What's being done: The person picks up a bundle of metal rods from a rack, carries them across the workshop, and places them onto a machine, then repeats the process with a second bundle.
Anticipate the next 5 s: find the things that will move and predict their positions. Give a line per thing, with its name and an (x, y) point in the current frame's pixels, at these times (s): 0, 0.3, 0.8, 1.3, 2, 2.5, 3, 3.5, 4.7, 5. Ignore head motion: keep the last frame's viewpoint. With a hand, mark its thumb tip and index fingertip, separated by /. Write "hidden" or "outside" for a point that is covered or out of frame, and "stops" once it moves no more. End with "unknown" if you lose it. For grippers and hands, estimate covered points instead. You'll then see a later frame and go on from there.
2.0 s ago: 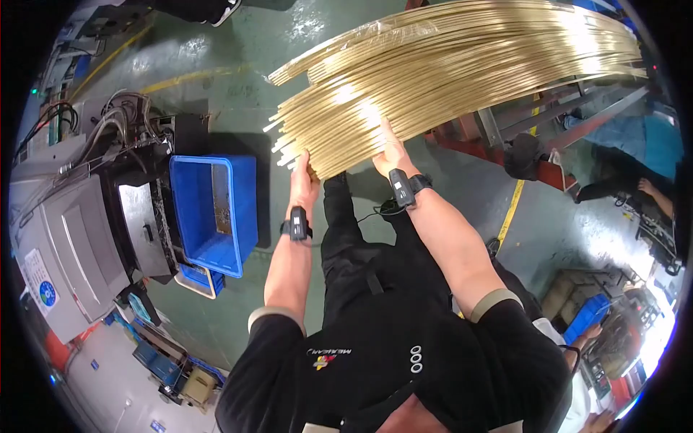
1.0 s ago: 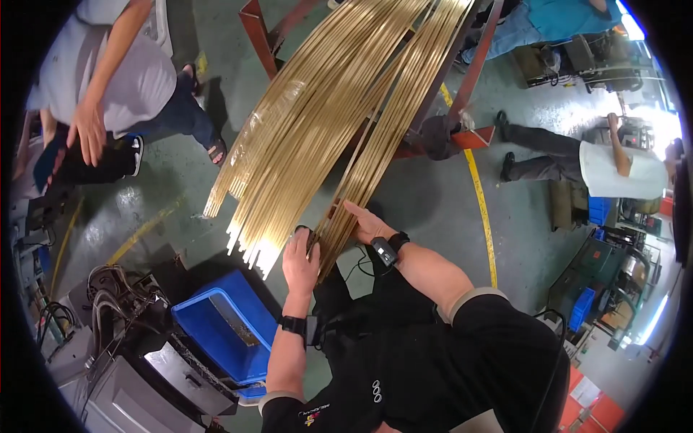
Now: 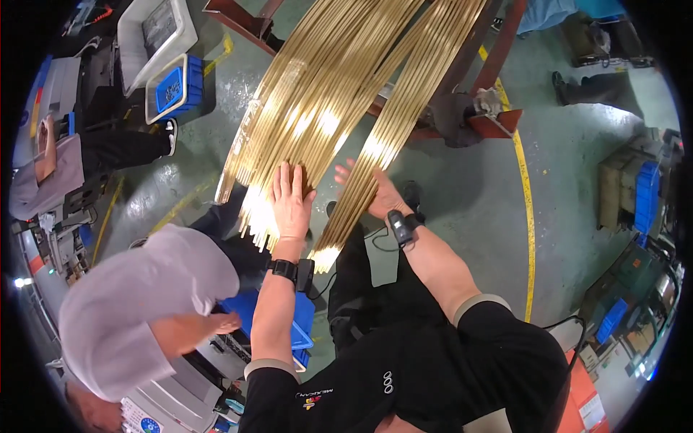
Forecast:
bundle of long brass rods: (417, 81) (388, 79) (420, 88) (436, 34) (438, 45) (387, 159) (391, 118) (363, 68) (381, 30) (368, 24)
left hand: (313, 192)/(299, 165) (311, 186)/(300, 160) (296, 190)/(293, 170) (333, 195)/(321, 178) (354, 210)/(346, 207) (327, 267)/(337, 273) (314, 253)/(329, 261) (272, 275)/(288, 290) (266, 279)/(279, 298) (259, 288)/(271, 307)
right hand: (375, 165)/(347, 164) (361, 138)/(336, 138) (370, 162)/(352, 160) (373, 151)/(347, 149) (391, 157)/(363, 154) (370, 177)/(357, 183) (324, 227)/(322, 235) (276, 235)/(278, 243) (269, 238)/(269, 247) (258, 244)/(260, 253)

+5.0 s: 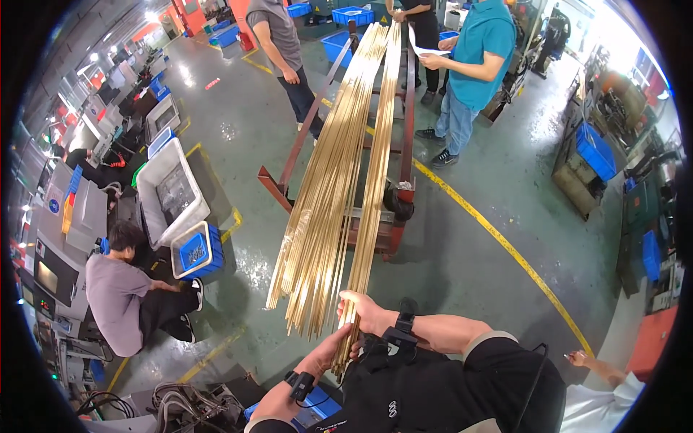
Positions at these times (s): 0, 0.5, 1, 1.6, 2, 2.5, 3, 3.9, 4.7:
bundle of long brass rods: (380, 152) (388, 156) (413, 178) (498, 219) (435, 240) (427, 273) (444, 272) (469, 307) (510, 268)
left hand: (346, 323)/(357, 340) (346, 350)/(356, 365) (354, 361)/(363, 375) (418, 407)/(421, 415) (369, 395)/(374, 404) (365, 412)/(369, 419) outside outside (393, 400)/(387, 407)
right hand: (340, 293)/(341, 301) (336, 314)/(337, 323) (346, 322)/(347, 333) (416, 376)/(416, 384) (361, 367)/(362, 372) (360, 391)/(360, 396) (360, 426)/(359, 426) outside/(371, 432) (387, 382)/(385, 378)

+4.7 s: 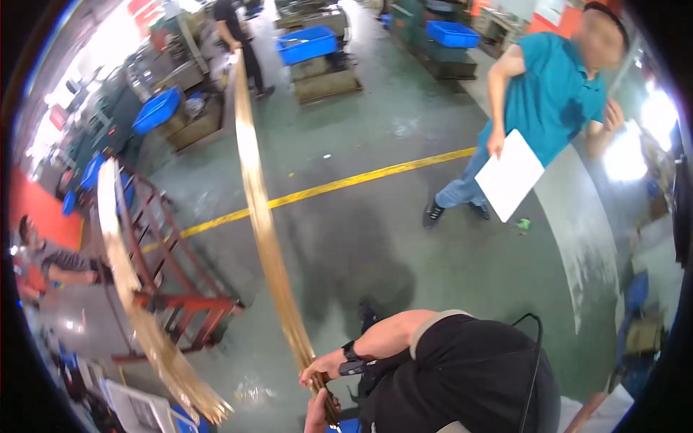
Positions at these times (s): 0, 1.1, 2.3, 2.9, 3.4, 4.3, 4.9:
bundle of long brass rods: (258, 200) (239, 119) (243, 38) (256, 11) (262, 8) outside outside
left hand: (324, 388)/(331, 395) (233, 198)/(240, 206) (236, 61)/(238, 64) (250, 25)/(252, 27) (259, 10)/(261, 11) outside outside/(289, 1)
right hand: (303, 379)/(301, 378) (223, 187)/(224, 191) (232, 60)/(232, 61) (247, 24)/(247, 25) (256, 8)/(256, 9) outside outside/(289, 1)

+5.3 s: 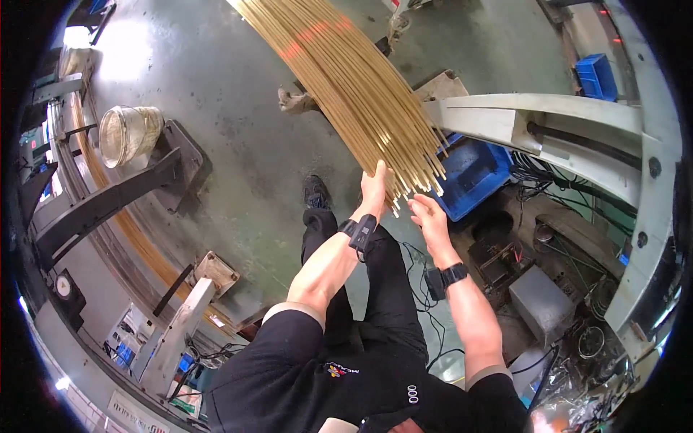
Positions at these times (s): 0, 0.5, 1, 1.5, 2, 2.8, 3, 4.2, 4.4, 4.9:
bundle of long brass rods: (319, 92) (271, 50) stops
left hand: (380, 159)/(381, 161) (375, 226)/(376, 221) (343, 265)/(346, 273) (350, 184)/(349, 185) (375, 114)/(336, 126) (308, 179)/(311, 180) (297, 179)/(302, 182) unknown
right hand: (415, 202)/(414, 196) (436, 239)/(426, 229) (430, 355)/(426, 343) (391, 332)/(386, 322) (395, 304)/(390, 293) (400, 375)/(393, 357) (397, 399)/(391, 374) unknown

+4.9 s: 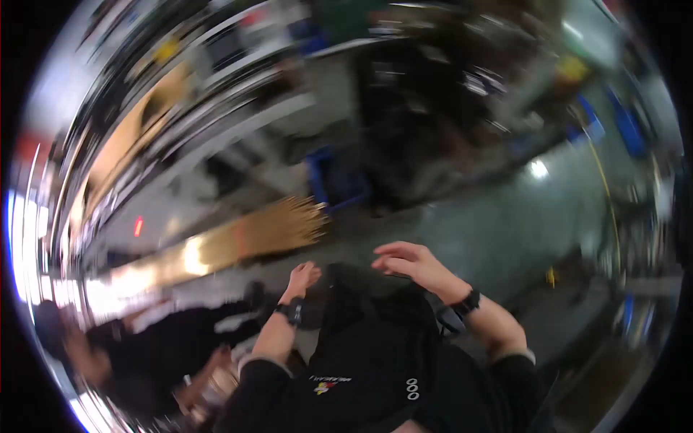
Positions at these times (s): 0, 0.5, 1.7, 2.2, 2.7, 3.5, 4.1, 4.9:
left hand: (312, 262)/(314, 264) (424, 219)/(419, 219) (592, 164)/(587, 166) (622, 172)/(618, 173) (634, 170)/(630, 171) (645, 149)/(642, 149) (649, 134)/(647, 134) (659, 159)/(660, 162)
right hand: (389, 260)/(378, 253) (502, 218)/(495, 214) (624, 188)/(620, 186) (645, 202)/(643, 201) (649, 202)/(646, 201) (659, 174)/(657, 174) (657, 146)/(655, 145) (659, 156)/(656, 156)

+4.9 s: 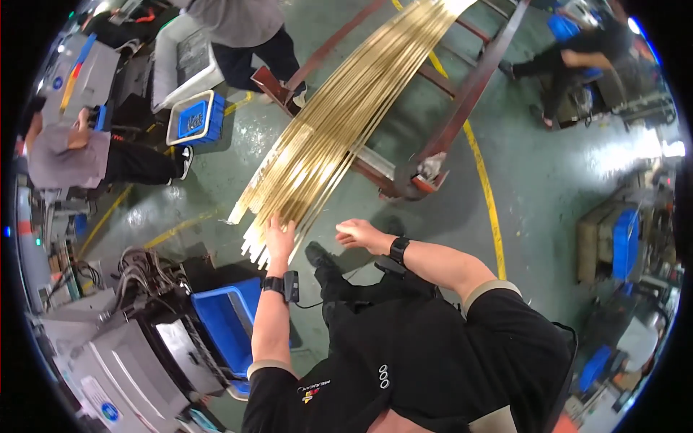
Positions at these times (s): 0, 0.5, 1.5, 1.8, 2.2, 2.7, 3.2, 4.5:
bundle of long brass rods: (363, 103) (348, 111) (394, 116) (398, 119) (347, 162) (341, 161) (330, 142) (286, 251)
left hand: (289, 224)/(275, 213) (276, 227)/(261, 209) (323, 246)/(322, 243) (320, 255)/(329, 264) (307, 211)/(312, 221) (296, 219)/(304, 235) (272, 229)/(287, 239) (179, 352)/(202, 372)
right hand: (336, 227)/(336, 231) (292, 199)/(288, 199) (333, 229)/(321, 222) (325, 231)/(318, 229) (315, 192)/(308, 191) (306, 199)/(303, 198) (287, 202)/(285, 202) (194, 336)/(194, 337)

